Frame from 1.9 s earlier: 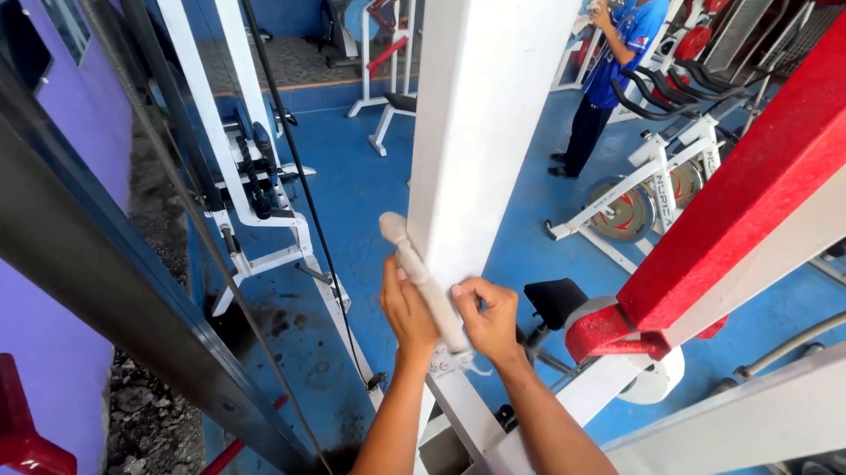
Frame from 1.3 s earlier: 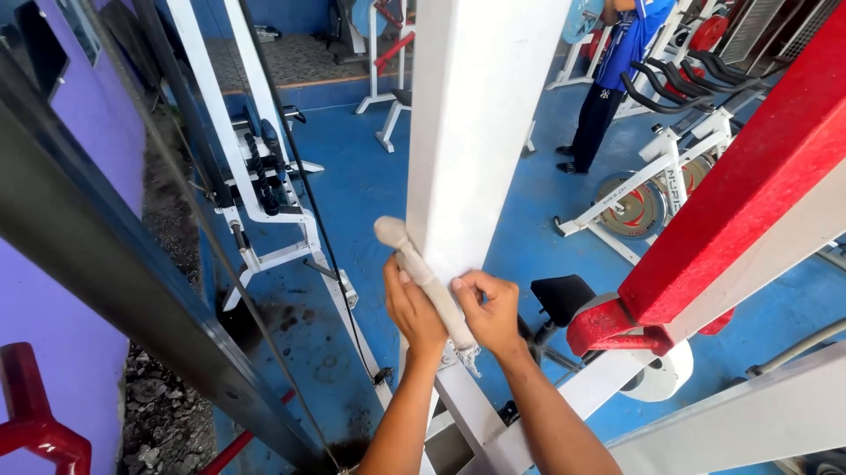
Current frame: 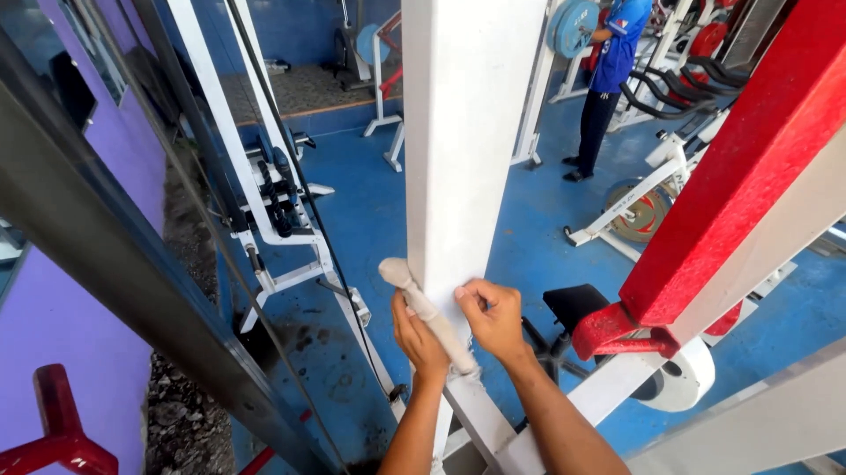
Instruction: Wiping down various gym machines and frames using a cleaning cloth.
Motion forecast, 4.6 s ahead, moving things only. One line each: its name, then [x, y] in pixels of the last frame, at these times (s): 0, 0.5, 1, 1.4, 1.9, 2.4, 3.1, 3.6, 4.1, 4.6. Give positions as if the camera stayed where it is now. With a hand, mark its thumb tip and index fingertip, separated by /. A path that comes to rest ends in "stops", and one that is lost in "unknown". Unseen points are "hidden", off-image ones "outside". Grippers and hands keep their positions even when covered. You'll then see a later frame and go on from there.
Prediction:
beige cleaning cloth: [430, 314] [450, 291] [435, 309] [428, 340] [423, 323] [449, 271] [573, 446] [540, 390] [539, 395] [556, 400]
left hand: [406, 307]/[409, 283] [436, 285]/[414, 260] [434, 306]/[408, 283] [416, 292]/[418, 288] [417, 279]/[423, 260] [456, 268]/[415, 242] [526, 406]/[535, 382] [510, 391]/[525, 413] [524, 408]/[509, 397] [527, 427]/[522, 414]
right hand: [455, 290]/[460, 306] [461, 299]/[466, 310] [456, 284]/[456, 298] [469, 283]/[467, 300] [462, 285]/[464, 300] [466, 311]/[469, 293] [532, 428]/[541, 397] [521, 414]/[530, 371] [522, 416]/[540, 379] [547, 409]/[593, 396]

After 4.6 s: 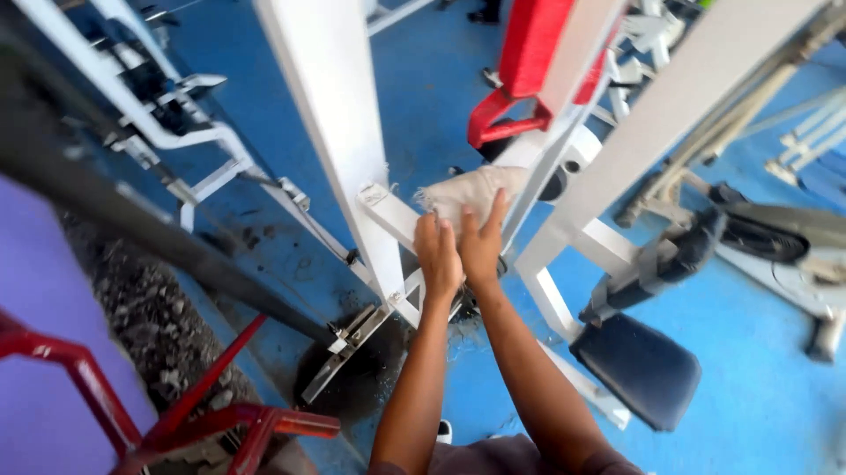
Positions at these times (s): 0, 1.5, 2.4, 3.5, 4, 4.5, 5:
beige cleaning cloth: [469, 195] outside outside [745, 54] [691, 20] outside [611, 16]
left hand: [446, 222]/[444, 217] outside outside [741, 41]/[719, 53] [690, 26]/[686, 29] outside outside
right hand: [465, 206]/[503, 184] outside outside [743, 36]/[726, 40] [701, 7]/[673, 2] outside [589, 19]/[578, 6]

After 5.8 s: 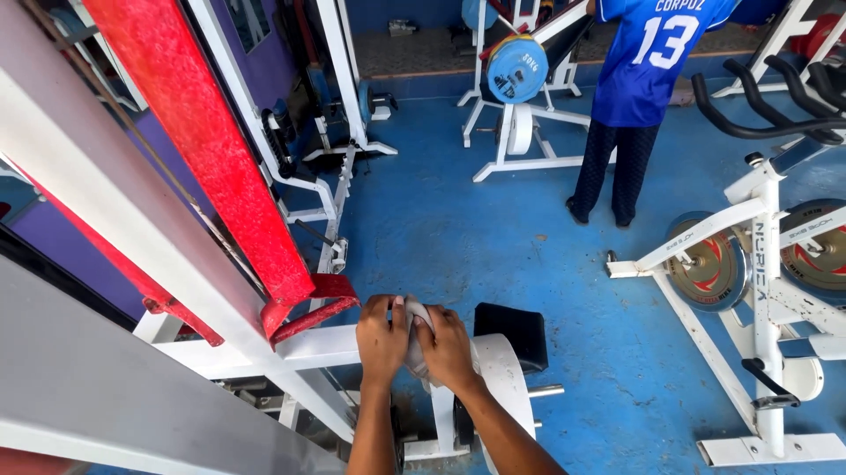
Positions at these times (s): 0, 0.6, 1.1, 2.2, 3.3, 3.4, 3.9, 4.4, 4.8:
left hand: [395, 301]/[400, 305] [394, 301]/[395, 305] [394, 299]/[395, 304] [391, 297]/[395, 305] [394, 297]/[398, 299] [393, 298]/[399, 297] [395, 293]/[404, 299] [396, 294]/[403, 296] [392, 289]/[403, 286]
right hand: [416, 320]/[416, 312] [416, 321]/[415, 309] [413, 318]/[413, 314] [407, 315]/[407, 310] [406, 322]/[411, 316] [399, 330]/[405, 311] [411, 328]/[415, 309] [411, 319]/[419, 307] [408, 331]/[418, 306]

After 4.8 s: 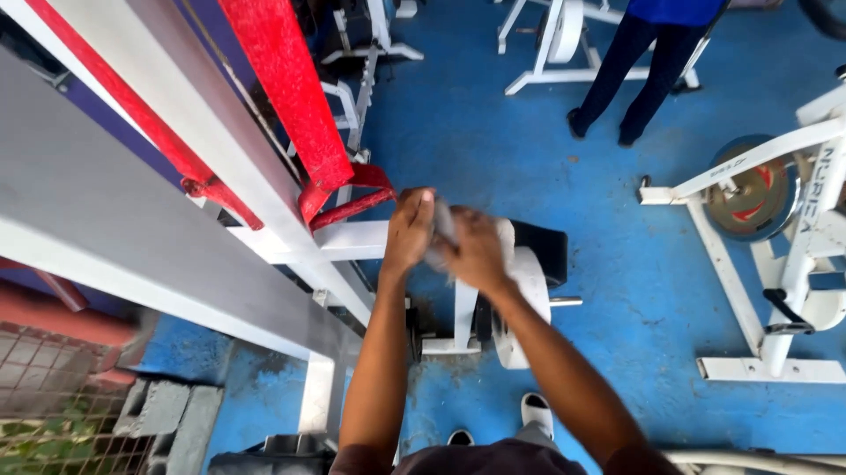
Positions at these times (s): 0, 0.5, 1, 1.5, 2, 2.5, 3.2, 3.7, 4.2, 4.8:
beige cleaning cloth: [446, 237] [467, 246] [475, 265] [468, 299] [455, 297] [444, 285] [602, 277] [516, 262] [511, 261] [518, 254]
left hand: [428, 190]/[437, 191] [464, 215]/[449, 219] [478, 219]/[455, 221] [482, 239]/[463, 233] [475, 225]/[475, 218] [462, 226]/[465, 224] [541, 312]/[543, 301] [528, 284]/[522, 268] [522, 278]/[510, 267] [515, 290]/[510, 276]
right hand: [438, 238]/[450, 215] [477, 234]/[472, 232] [472, 270]/[473, 266] [458, 314]/[460, 316] [457, 309]/[457, 308] [453, 288]/[448, 285] [570, 309]/[571, 298] [508, 271]/[520, 252] [509, 266]/[523, 248] [518, 262]/[531, 243]

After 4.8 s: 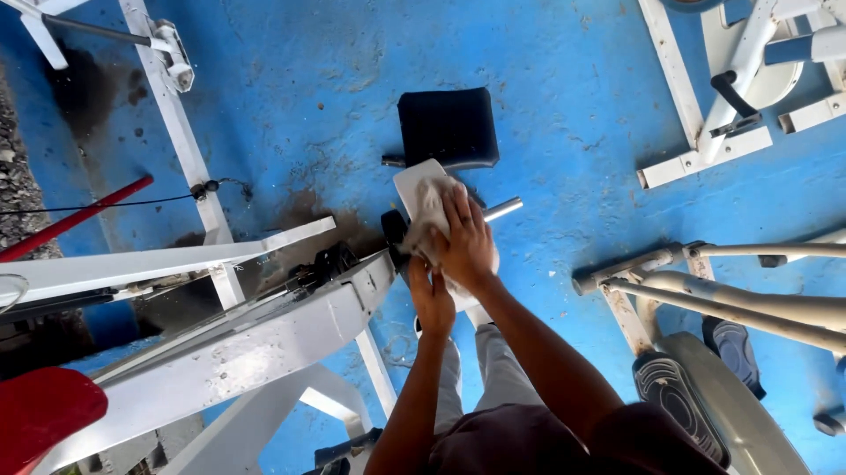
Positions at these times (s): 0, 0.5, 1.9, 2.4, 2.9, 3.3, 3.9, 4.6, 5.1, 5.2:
beige cleaning cloth: [430, 218] [438, 224] [439, 216] [436, 211] [436, 207] [429, 206] [432, 206] [446, 230] [445, 228] [437, 223]
left hand: [437, 272]/[427, 250] [441, 266]/[441, 242] [465, 267]/[455, 241] [464, 262]/[448, 237] [466, 252]/[447, 228] [463, 255]/[445, 228] [460, 246]/[446, 223] [461, 253]/[454, 228] [461, 254]/[452, 231] [457, 257]/[447, 234]
right hand: [432, 229]/[445, 193] [445, 232]/[452, 199] [446, 215]/[450, 184] [441, 211]/[442, 183] [439, 200]/[441, 180] [428, 195]/[431, 179] [431, 200]/[435, 183] [453, 240]/[454, 212] [452, 247]/[454, 215] [441, 231]/[444, 202]

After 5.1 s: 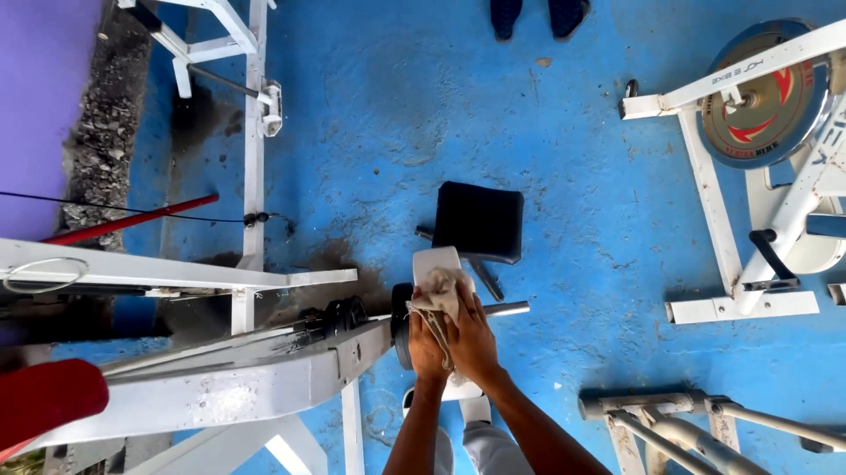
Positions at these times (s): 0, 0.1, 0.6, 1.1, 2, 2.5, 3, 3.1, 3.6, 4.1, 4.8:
beige cleaning cloth: [439, 296] [433, 288] [426, 289] [427, 291] [431, 279] [442, 274] [437, 270] [439, 279] [447, 273] [449, 278] [449, 283]
left hand: [446, 323]/[443, 300] [442, 324]/[438, 301] [434, 319]/[423, 293] [438, 322]/[435, 306] [438, 324]/[423, 302] [446, 322]/[433, 296] [447, 306]/[438, 279] [447, 306]/[439, 276] [449, 301]/[438, 271] [442, 302]/[436, 275] [446, 308]/[438, 285]
right hand: [441, 314]/[450, 285] [435, 297]/[445, 271] [427, 296]/[438, 267] [430, 307]/[442, 281] [434, 282]/[446, 261] [444, 272]/[454, 255] [441, 263]/[450, 254] [444, 278]/[454, 262] [454, 264]/[458, 258] [445, 273]/[458, 267] [450, 273]/[452, 267]

